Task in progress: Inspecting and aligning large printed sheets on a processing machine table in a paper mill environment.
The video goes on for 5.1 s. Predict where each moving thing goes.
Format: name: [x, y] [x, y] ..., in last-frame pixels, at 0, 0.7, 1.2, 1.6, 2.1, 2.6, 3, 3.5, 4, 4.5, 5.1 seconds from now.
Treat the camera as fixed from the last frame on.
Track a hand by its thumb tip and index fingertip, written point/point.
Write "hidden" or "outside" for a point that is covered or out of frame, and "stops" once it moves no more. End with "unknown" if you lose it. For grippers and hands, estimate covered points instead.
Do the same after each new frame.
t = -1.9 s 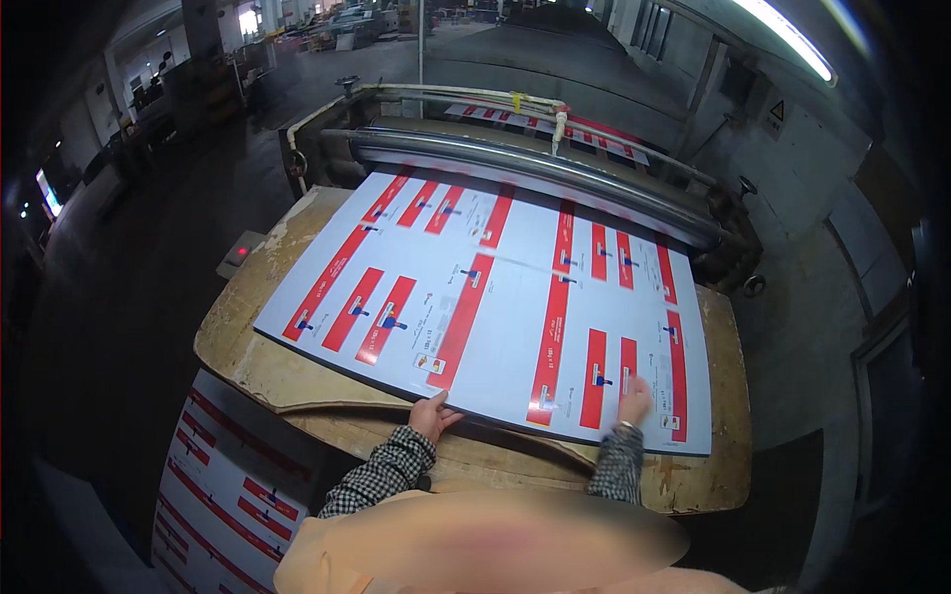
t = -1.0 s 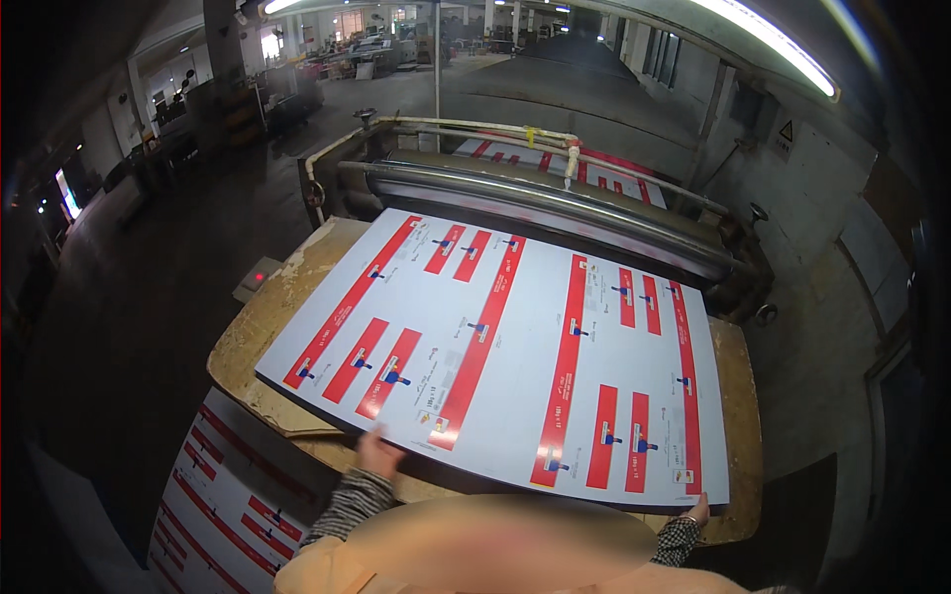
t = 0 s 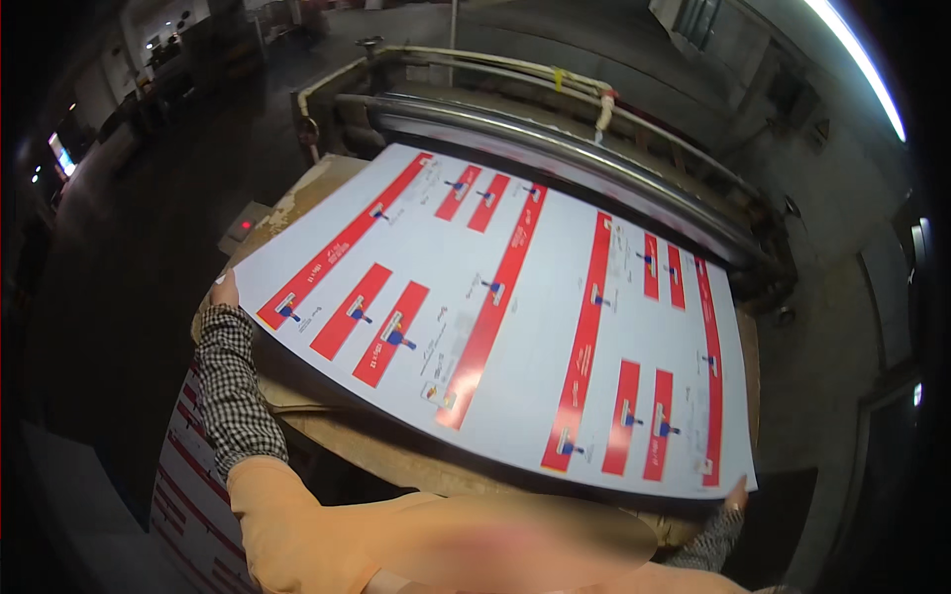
stack of red and white printed sheets: [535, 304] [530, 296] [542, 321] [552, 340] [534, 349] [533, 349] [462, 498] stops
red and white printed sheet: hidden hidden hidden hidden hidden hidden [534, 330] [539, 318] [549, 290] [570, 230] hidden
red and white printed sheet: hidden hidden hidden hidden hidden hidden hidden hidden hidden [534, 345] [544, 325]
left hand: [237, 258]/[242, 271] [237, 306]/[228, 323] [277, 323]/[287, 326] [430, 411]/[441, 411] [437, 400]/[444, 398] [439, 404]/[446, 401] [439, 405]/[444, 398] [434, 417]/[449, 407] [438, 410]/[448, 406] [439, 421]/[448, 410] [436, 409]/[447, 408]
right hand: [749, 459]/[737, 459] [723, 481]/[705, 497] [726, 480]/[707, 494] [717, 474]/[699, 493] [720, 478]/[701, 492] [715, 482]/[709, 491] [496, 434]/[513, 386] [512, 416]/[512, 411] [507, 397]/[514, 388] [499, 431]/[493, 408] [501, 412]/[500, 393]

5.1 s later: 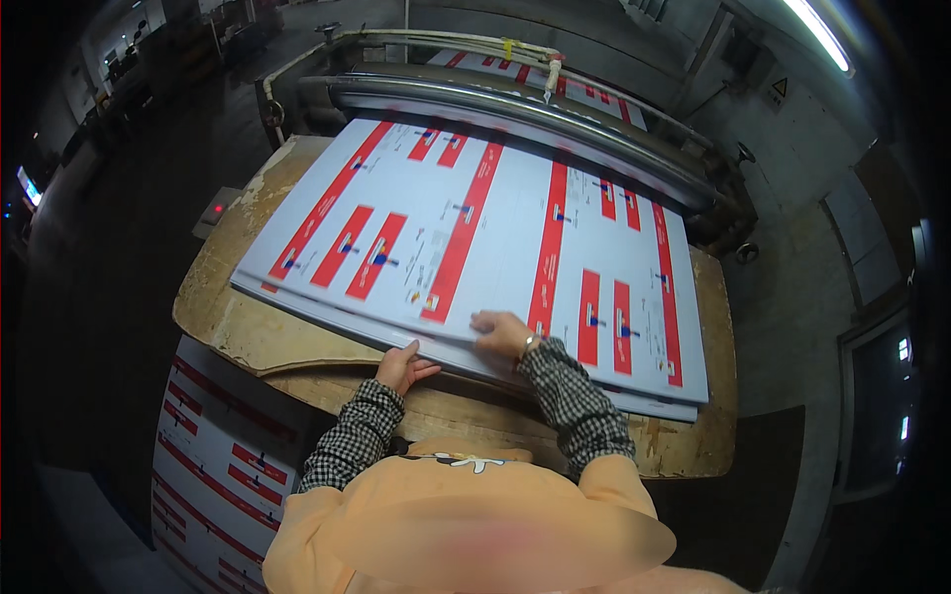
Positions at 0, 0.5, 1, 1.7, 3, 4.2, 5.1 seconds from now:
red and white printed sheet: [508, 245] [526, 171] hidden hidden hidden hidden hidden
red and white printed sheet: hidden [503, 262] [505, 255] [524, 166] hidden hidden hidden
red and white printed sheet: hidden hidden hidden [501, 258] [528, 155] hidden hidden
red and white printed sheet: hidden hidden hidden hidden [505, 240] [525, 151] hidden
red and white printed sheet: hidden hidden hidden hidden hidden [503, 242] [526, 166]
right hand: [478, 338]/[476, 322] [478, 360]/[470, 331] [480, 356]/[477, 340] [480, 365]/[472, 339] [487, 332]/[483, 323] [487, 332]/[482, 322] [470, 374]/[468, 328]

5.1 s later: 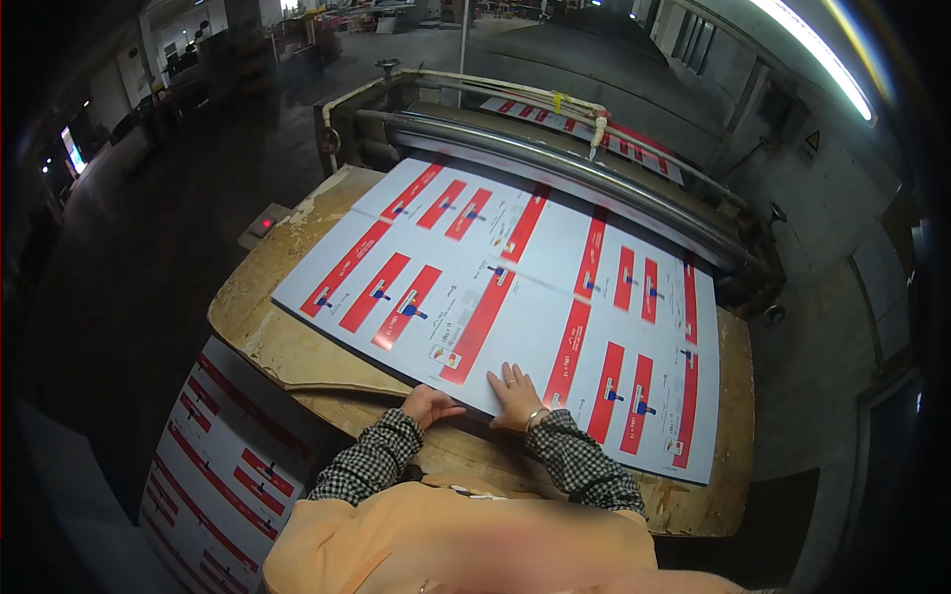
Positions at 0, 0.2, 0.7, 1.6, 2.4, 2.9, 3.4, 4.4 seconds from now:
red and white printed sheet: hidden hidden hidden [537, 292] [561, 241] hidden hidden hidden
red and white printed sheet: hidden hidden hidden hidden [522, 324] [536, 303] [552, 251] hidden
red and white printed sheet: hidden hidden hidden hidden hidden hidden [500, 359] [544, 281]
right hand: [492, 418]/[496, 374] [505, 404]/[503, 382] [508, 409]/[505, 393] [518, 382]/[514, 367] [494, 414]/[502, 382] [510, 400]/[508, 386] [500, 375]/[511, 353] [508, 376]/[515, 364]

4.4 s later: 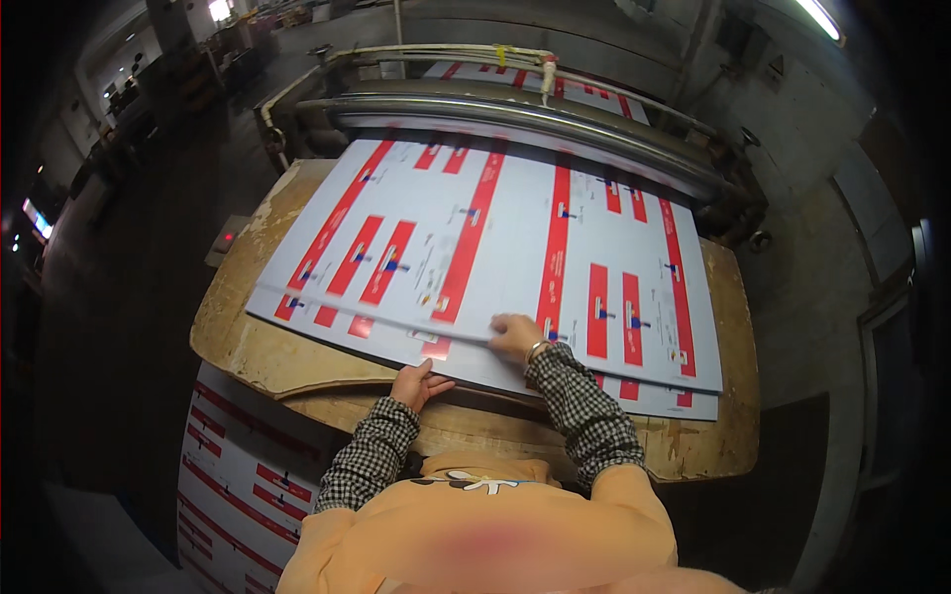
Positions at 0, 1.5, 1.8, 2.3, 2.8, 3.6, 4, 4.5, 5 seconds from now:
red and white printed sheet: hidden [503, 291] [510, 254] [512, 258] [526, 181] hidden hidden hidden hidden
red and white printed sheet: hidden hidden hidden hidden [505, 277] [515, 223] [520, 175] hidden hidden
red and white printed sheet: hidden hidden hidden hidden hidden hidden [507, 269] [502, 260] [515, 199]
right hand: [492, 342]/[498, 328] [480, 388]/[476, 341] [499, 347]/[493, 334] [496, 358]/[492, 348] [490, 383]/[481, 347] [494, 332]/[502, 308] [488, 376]/[480, 348] [490, 368]/[483, 355] [486, 354]/[487, 320]

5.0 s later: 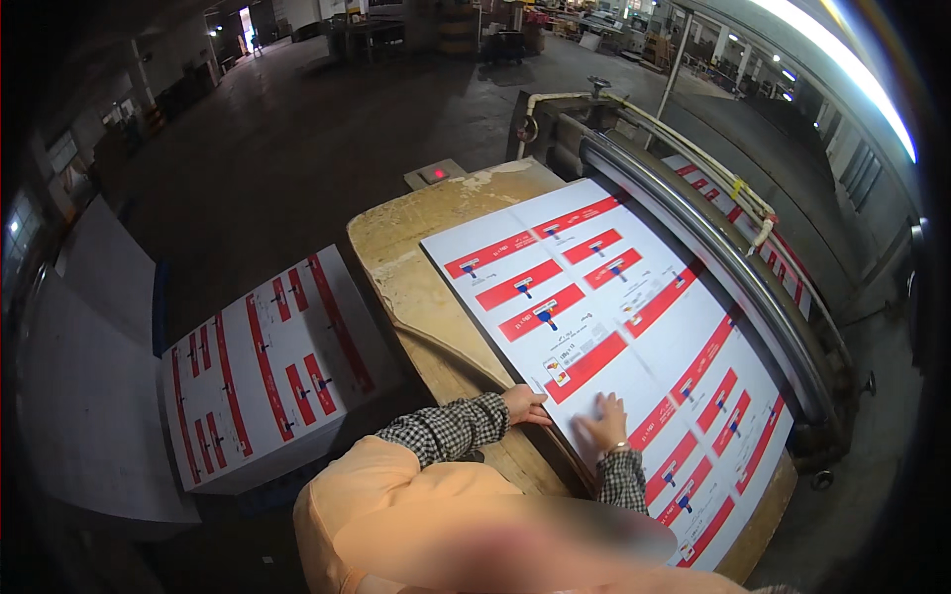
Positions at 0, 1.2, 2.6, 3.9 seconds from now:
red and white printed sheet: [617, 371] [680, 336] hidden hidden
right hand: [583, 421]/[603, 396] [585, 408]/[609, 392] [577, 433]/[583, 428] [588, 422]/[598, 409]

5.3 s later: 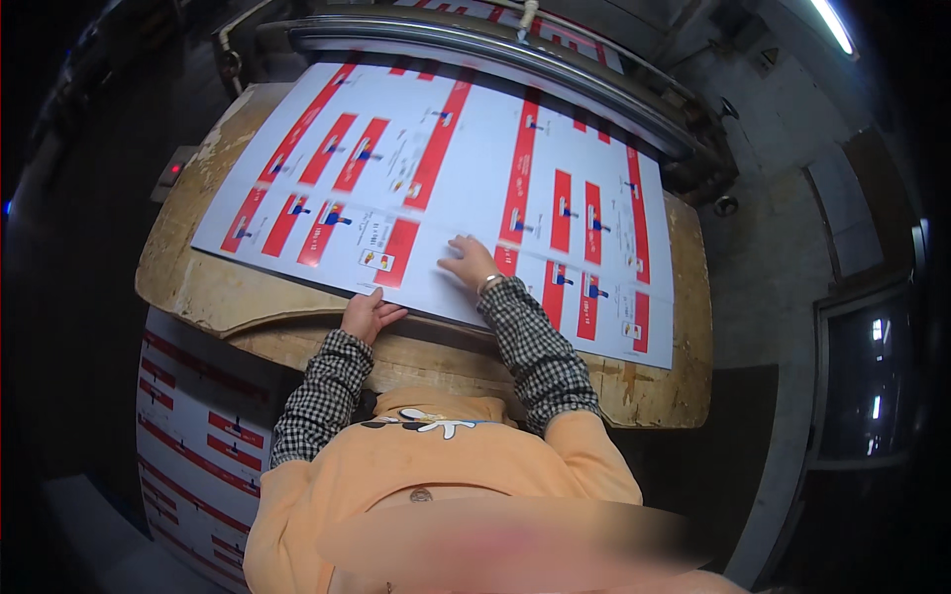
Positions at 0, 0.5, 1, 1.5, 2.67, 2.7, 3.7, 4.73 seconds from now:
red and white printed sheet: [483, 146] [493, 97] hidden hidden hidden hidden hidden hidden
red and white printed sheet: [443, 267] [471, 179] [472, 183] [487, 112] hidden hidden hidden hidden
red and white printed sheet: hidden hidden hidden hidden [464, 205] [464, 205] [485, 143] hidden
red and white printed sheet: hidden hidden hidden hidden hidden hidden [456, 251] [471, 193]
left hand: [377, 286]/[388, 284] [385, 295]/[397, 291] [381, 292]/[392, 290] [390, 295]/[397, 286] [391, 296]/[398, 288] [391, 296]/[398, 289] [388, 298]/[395, 289] [413, 300]/[421, 293]
right hand: [442, 263]/[450, 247] [450, 274]/[447, 267] [448, 295]/[444, 279] [435, 317]/[432, 267] [433, 313]/[432, 268] [433, 312]/[432, 269] [426, 275]/[438, 247] [432, 301]/[437, 291]

